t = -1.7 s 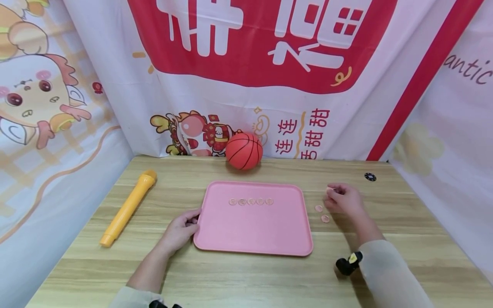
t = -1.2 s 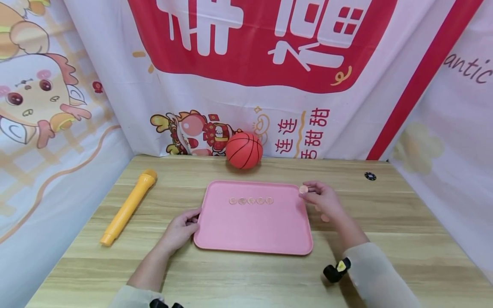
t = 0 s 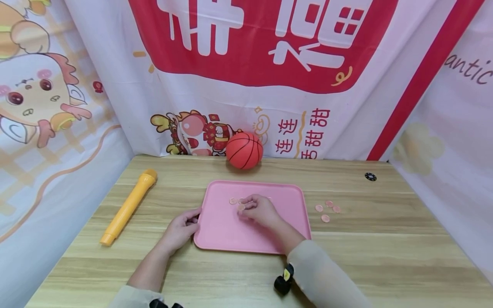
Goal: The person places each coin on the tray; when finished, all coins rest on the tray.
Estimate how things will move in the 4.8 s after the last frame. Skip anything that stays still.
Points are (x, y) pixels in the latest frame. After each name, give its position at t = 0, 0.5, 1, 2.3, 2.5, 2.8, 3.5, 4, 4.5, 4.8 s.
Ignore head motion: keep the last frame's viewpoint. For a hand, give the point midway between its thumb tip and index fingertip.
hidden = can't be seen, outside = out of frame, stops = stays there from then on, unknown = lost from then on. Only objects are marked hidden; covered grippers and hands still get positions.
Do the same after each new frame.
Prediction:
small pink coin: (241, 207) (232, 211) stops
right hand: (236, 208) (227, 213) (227, 214) (274, 200) (286, 202) (303, 203) (319, 211) (318, 216) stops

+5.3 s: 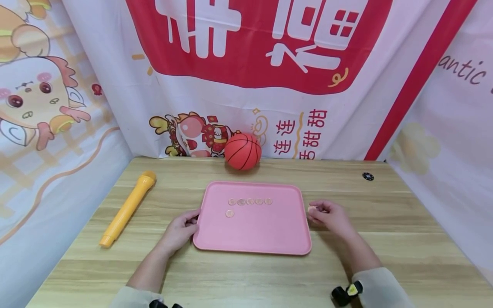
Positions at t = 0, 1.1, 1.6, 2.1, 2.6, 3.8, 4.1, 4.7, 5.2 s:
small pink coin: (312, 209) (257, 207) (243, 210) stops
right hand: (305, 207) (253, 208) (239, 212) (237, 214) (237, 214) (304, 199) (319, 199) (330, 205) (330, 207)

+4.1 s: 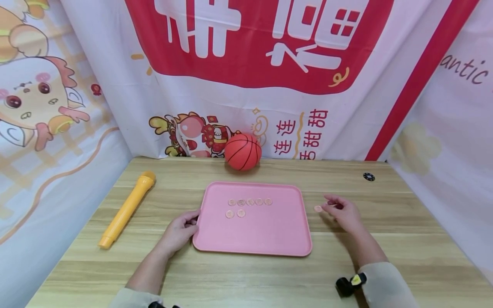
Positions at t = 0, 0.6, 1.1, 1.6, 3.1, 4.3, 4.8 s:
small pink coin: (335, 209) (335, 209) (334, 209) (336, 208) (281, 203) (252, 212) (252, 212)
right hand: (319, 199) (331, 205) (330, 208) (331, 209) (278, 204) (248, 214) (248, 213)

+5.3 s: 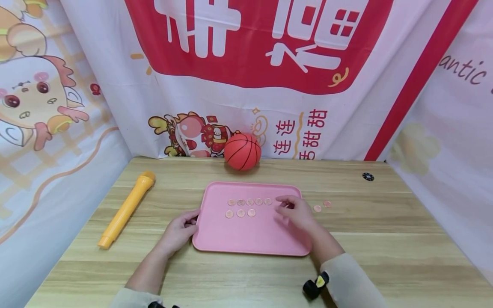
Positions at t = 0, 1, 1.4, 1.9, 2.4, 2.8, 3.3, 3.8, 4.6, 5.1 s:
small pink coin: (317, 208) (317, 208) (317, 208) (318, 209) (312, 205) (293, 201) (272, 205) (263, 210) stops
right hand: (273, 204) (313, 205) (312, 207) (314, 208) (307, 202) (288, 202) (269, 206) (258, 211) stops

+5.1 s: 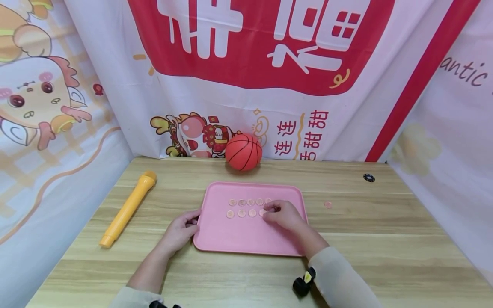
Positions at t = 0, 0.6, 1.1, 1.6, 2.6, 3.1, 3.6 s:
small pink coin: (328, 204) hidden hidden (327, 204) (325, 205) (311, 201) (292, 201)
right hand: (260, 212) (294, 199) (321, 198) (323, 202) (320, 201) (305, 199) (288, 201)

